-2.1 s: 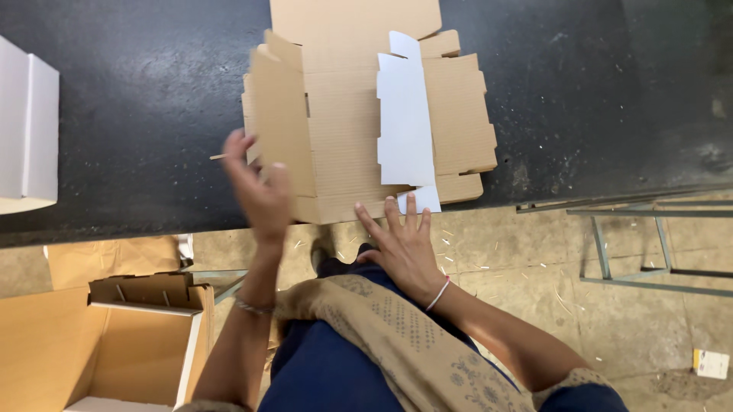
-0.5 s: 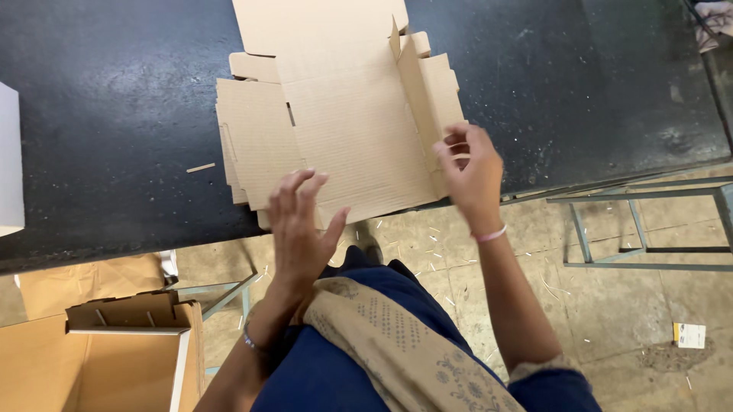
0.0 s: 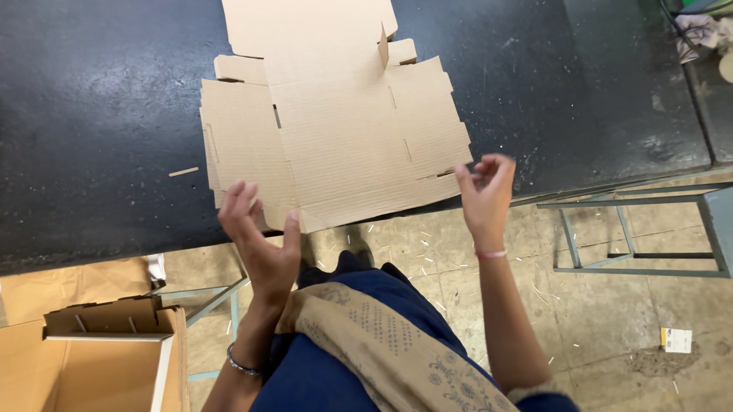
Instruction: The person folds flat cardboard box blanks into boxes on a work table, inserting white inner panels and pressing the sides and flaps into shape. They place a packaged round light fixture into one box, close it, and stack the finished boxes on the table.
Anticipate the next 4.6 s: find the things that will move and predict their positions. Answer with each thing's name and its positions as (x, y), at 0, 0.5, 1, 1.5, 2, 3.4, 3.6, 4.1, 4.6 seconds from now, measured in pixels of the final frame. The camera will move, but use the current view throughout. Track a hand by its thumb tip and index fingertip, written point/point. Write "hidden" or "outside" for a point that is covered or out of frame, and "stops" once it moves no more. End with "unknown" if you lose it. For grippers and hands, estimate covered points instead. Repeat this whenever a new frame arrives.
brown and white cardboard box blank: (339, 109) (338, 109) (329, 110) (335, 108) (333, 108) (326, 98) (327, 97) (327, 109) (325, 119)
left hand: (296, 215)/(254, 185) (320, 220)/(309, 183) (335, 210)/(343, 177) (334, 206)/(346, 175) (334, 206)/(344, 171) (173, 47)/(220, 35) (221, 20)/(260, 21) (235, 35)/(272, 49) (208, 71)/(254, 88)
right hand: (457, 171)/(481, 163) (433, 198)/(447, 182) (403, 208)/(399, 185) (384, 210)/(412, 169) (393, 203)/(419, 173) (373, 182)/(363, 176) (370, 192)/(358, 185) (357, 198)/(352, 195) (360, 198)/(350, 195)

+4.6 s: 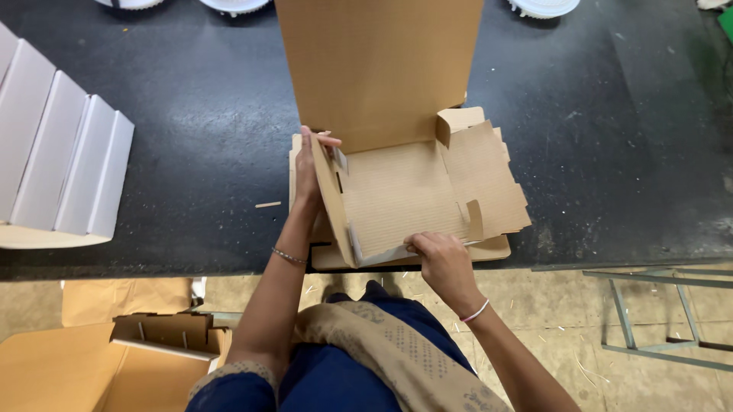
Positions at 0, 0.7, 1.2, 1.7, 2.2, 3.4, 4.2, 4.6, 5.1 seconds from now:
brown and white cardboard box blank: (395, 172) (405, 173) (397, 173) (417, 138) (419, 145) (394, 135) (393, 131) (392, 124) (388, 137)
left hand: (302, 123)/(335, 139) (367, 162)/(327, 135) (340, 171)/(310, 129) (402, 226)/(385, 208) (417, 205)/(400, 200) (360, 191)/(362, 192) (381, 204)/(382, 191) (380, 188)/(375, 170) (398, 194)/(386, 187)
right hand: (420, 247)/(410, 244) (416, 245)/(407, 240) (404, 257)/(408, 243) (442, 217)/(433, 203) (421, 209)/(430, 208) (455, 193)/(446, 188) (450, 182)/(432, 178) (427, 176)/(408, 160) (409, 193)/(409, 174)

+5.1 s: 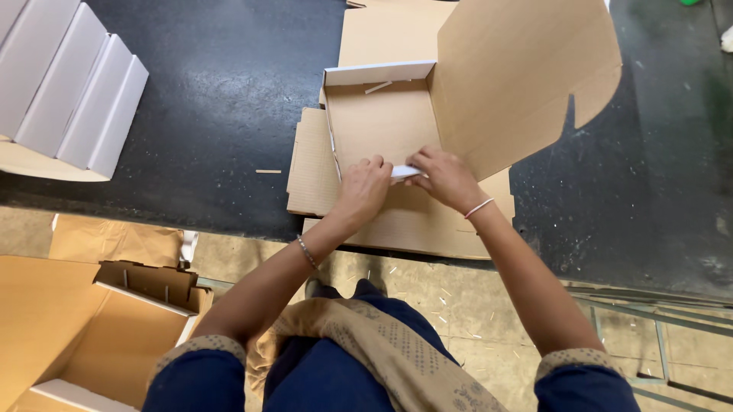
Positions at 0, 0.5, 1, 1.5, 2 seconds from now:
brown and white cardboard box blank: (395, 124) (400, 122) (406, 134) (391, 142) (128, 326)
left hand: (396, 182)/(386, 174) (401, 180)/(393, 170) (368, 198)/(364, 196) (367, 230)/(378, 212) (216, 313)/(198, 303)
right hand: (407, 182)/(410, 163) (412, 179)/(418, 168) (423, 190)/(429, 176) (416, 195)/(417, 184) (326, 269)/(311, 266)

